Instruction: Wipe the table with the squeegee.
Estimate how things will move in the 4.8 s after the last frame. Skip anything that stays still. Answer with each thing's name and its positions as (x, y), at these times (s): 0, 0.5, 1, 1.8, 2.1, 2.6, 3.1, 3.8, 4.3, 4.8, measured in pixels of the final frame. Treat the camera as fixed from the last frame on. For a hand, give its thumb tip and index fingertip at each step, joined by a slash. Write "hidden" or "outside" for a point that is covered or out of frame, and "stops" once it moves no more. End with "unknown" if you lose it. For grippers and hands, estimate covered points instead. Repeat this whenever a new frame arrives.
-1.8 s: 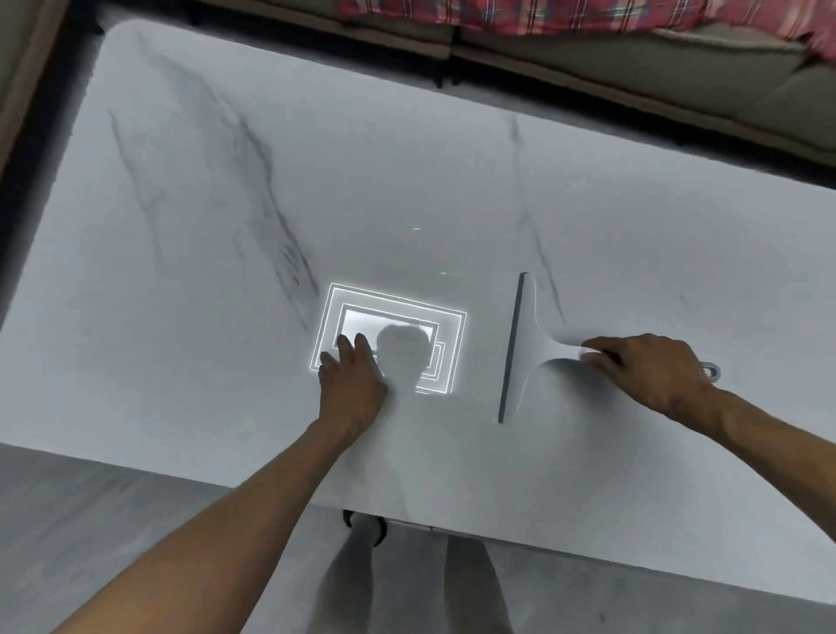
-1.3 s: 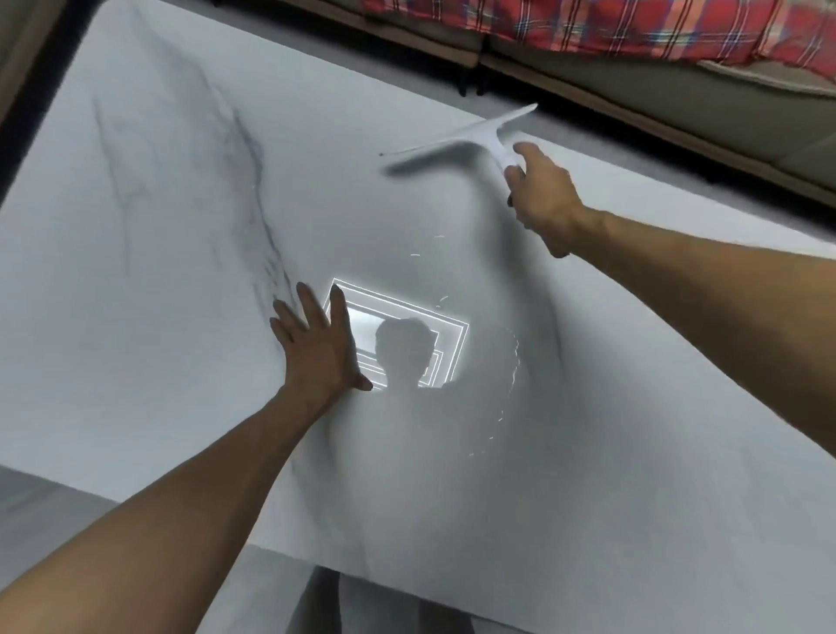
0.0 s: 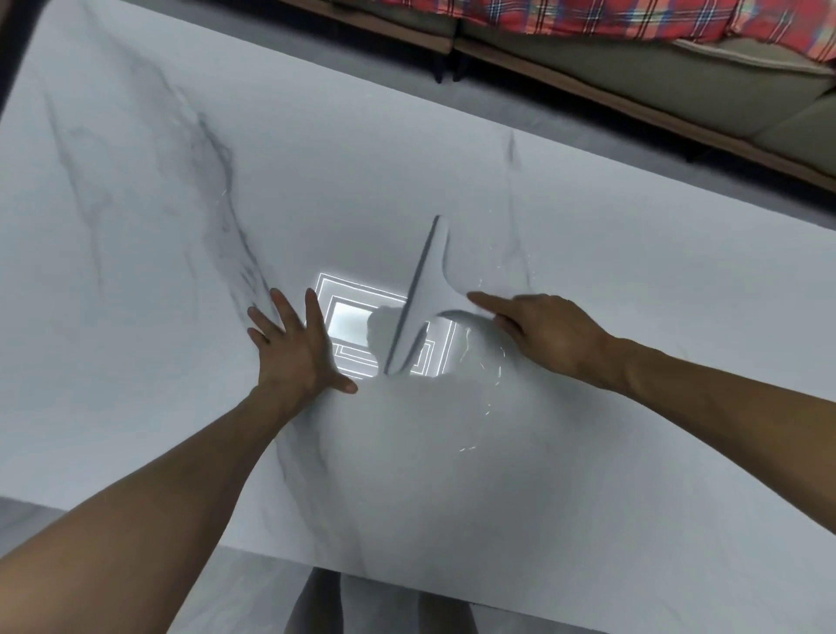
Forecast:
white plastic squeegee: (440, 298) (503, 184) (424, 211) (530, 161) (613, 299) (647, 196) (656, 285) (598, 361) (656, 208) (523, 349)
left hand: (363, 386)/(307, 291) (415, 360)/(356, 267) (415, 350)/(332, 275) (413, 351)/(351, 262) (413, 354)/(351, 263) (451, 384)/(440, 278) (453, 377)/(434, 275) (429, 367)/(423, 308) (420, 385)/(404, 338) (393, 392)/(391, 359)
right hand: (509, 320)/(480, 295) (553, 214)/(535, 188) (487, 239)/(462, 215) (576, 202)/(560, 178) (660, 341)/(644, 313) (654, 236)/(643, 211) (677, 326)/(670, 299) (650, 416)/(632, 380) (667, 235)/(654, 212) (580, 396)/(558, 362)

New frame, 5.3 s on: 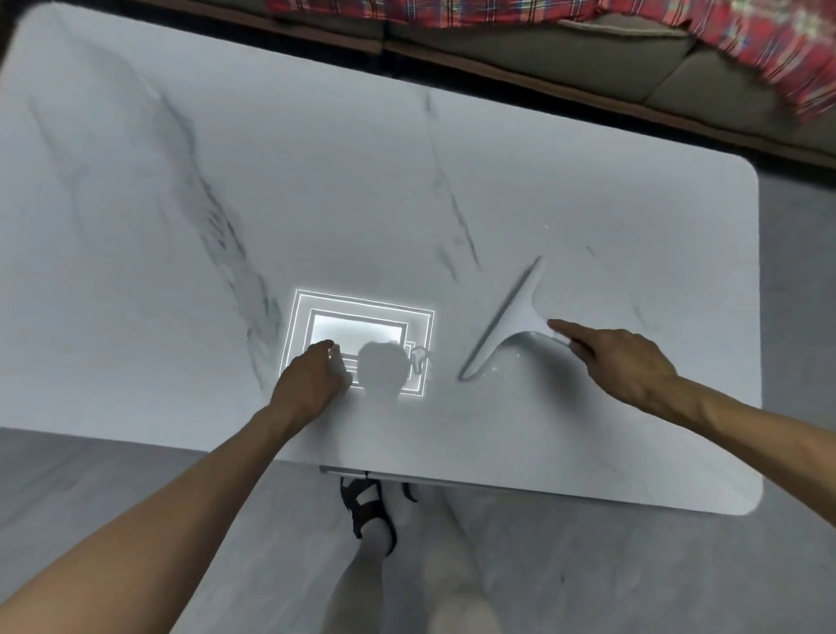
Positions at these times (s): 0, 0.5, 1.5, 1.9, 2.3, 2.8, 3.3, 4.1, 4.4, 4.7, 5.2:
white plastic squeegee: (525, 322) (360, 420) (306, 423) (517, 364) (434, 438) (574, 415) (506, 472) (472, 451) (415, 438) (560, 367) (586, 430)
left hand: (334, 363)/(335, 359) (313, 420)/(321, 395) (273, 420)/(261, 403) (356, 411)/(360, 389) (373, 408)/(367, 392) (434, 439)/(428, 402) (453, 421)/(444, 393) (391, 435)/(374, 415) (372, 434)/(352, 411) (438, 394)/(435, 396) (492, 412)/(476, 384)
right hand: (574, 338)/(553, 317) (410, 418)/(391, 402) (358, 411)/(338, 400) (568, 380)/(551, 363) (478, 447)/(457, 427) (625, 419)/(602, 402) (556, 464)/(530, 450) (504, 441)/(481, 430) (455, 424)/(435, 416) (618, 366)/(596, 358) (636, 426)/(610, 411)

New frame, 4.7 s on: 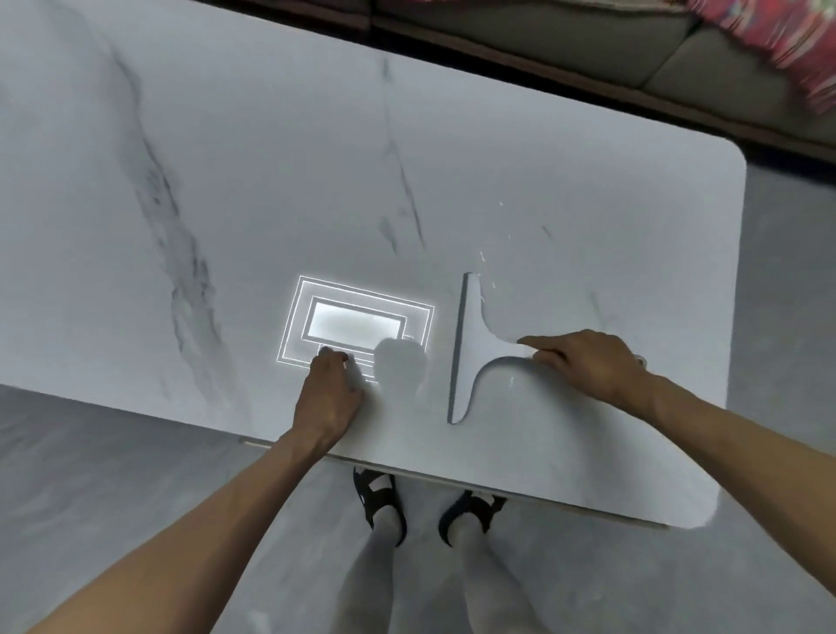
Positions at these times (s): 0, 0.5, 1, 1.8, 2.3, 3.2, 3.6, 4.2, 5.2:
white plastic squeegee: (486, 346) (500, 413) (585, 419) (630, 417) (409, 440) (624, 270) (574, 69) (630, 215) (593, 252)
left hand: (352, 365)/(353, 368) (408, 388)/(398, 360) (467, 407)/(457, 384) (463, 397)/(455, 381) (350, 372)/(347, 366) (458, 291)/(431, 240) (479, 289)/(418, 214) (483, 283)/(426, 205) (455, 248)/(444, 237)
right hand: (545, 348)/(525, 338) (554, 412)/(531, 396) (638, 412)/(611, 400) (682, 413)/(654, 400) (455, 425)/(433, 416) (684, 254)/(659, 246) (590, 93)/(574, 89) (685, 233)/(664, 214) (661, 259)/(630, 242)

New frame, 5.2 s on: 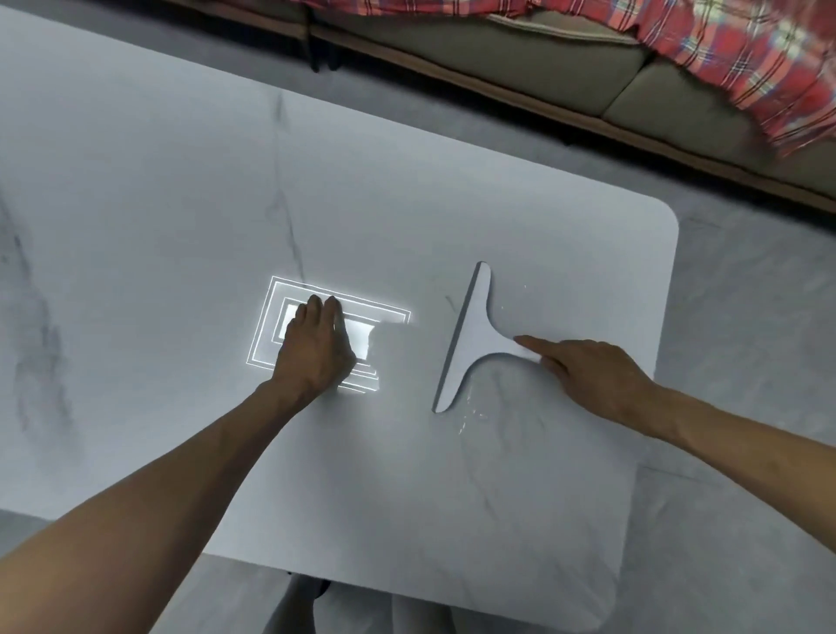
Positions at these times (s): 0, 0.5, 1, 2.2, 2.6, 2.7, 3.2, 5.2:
white plastic squeegee: (485, 340) (559, 184) (587, 339) (686, 217) (656, 381) (653, 404) (592, 248) (595, 453)
right hand: (554, 356)/(524, 332) (579, 211)/(570, 195) (632, 362)/(623, 328) (695, 250)/(685, 230) (658, 421)/(632, 412) (666, 432)/(649, 417) (580, 289)/(583, 273) (605, 464)/(583, 469)

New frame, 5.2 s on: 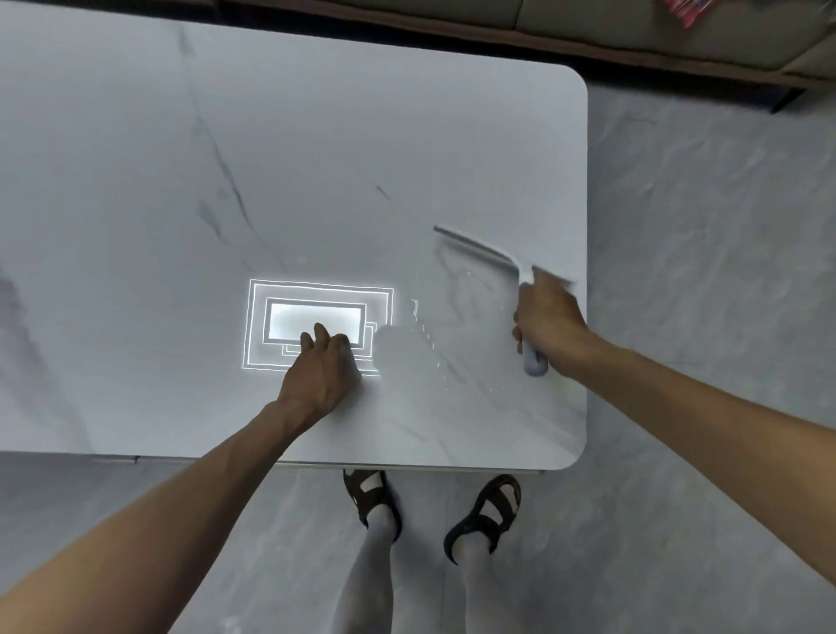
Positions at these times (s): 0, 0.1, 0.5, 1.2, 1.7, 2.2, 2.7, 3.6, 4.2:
white plastic squeegee: (524, 265) (519, 228) (472, 295) (355, 362) (531, 314) (355, 395) (517, 374) (321, 357) (555, 405)
left hand: (337, 361)/(339, 336) (334, 362)/(337, 336) (305, 366)/(312, 352) (311, 382)/(313, 341) (379, 362)/(374, 347) (309, 372)/(305, 359) (320, 399)/(313, 373) (250, 395)/(251, 383) (475, 428)/(463, 406)
right hand: (533, 270)/(518, 286) (526, 249)/(514, 268) (495, 321)/(493, 335) (408, 346)/(390, 340) (586, 320)/(565, 310) (399, 395)/(385, 383) (573, 375)/(557, 360) (378, 354)/(367, 349) (613, 398)/(591, 389)

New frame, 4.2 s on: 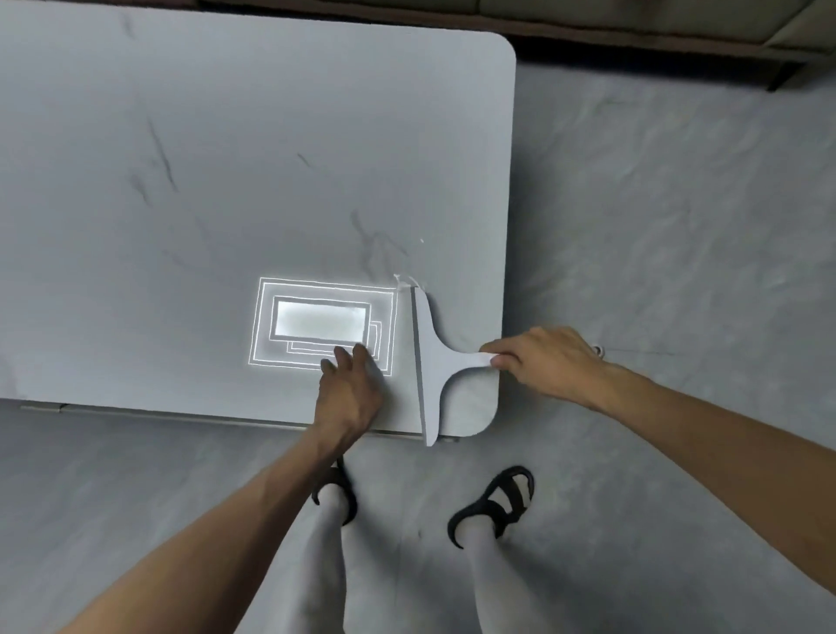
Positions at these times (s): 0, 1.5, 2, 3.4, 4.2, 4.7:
white plastic squeegee: (443, 361) (553, 317) (385, 409) (345, 397) (494, 244) (541, 135)
left hand: (361, 382)/(359, 364) (397, 375)/(390, 354) (308, 389)/(302, 367) (269, 376)/(263, 360) (400, 329)/(391, 297) (417, 324)/(394, 294)
right hand: (498, 353)/(484, 347) (598, 289)/(589, 296) (415, 374)/(404, 377) (371, 364)/(364, 369) (551, 235)/(535, 234) (592, 152)/(584, 174)

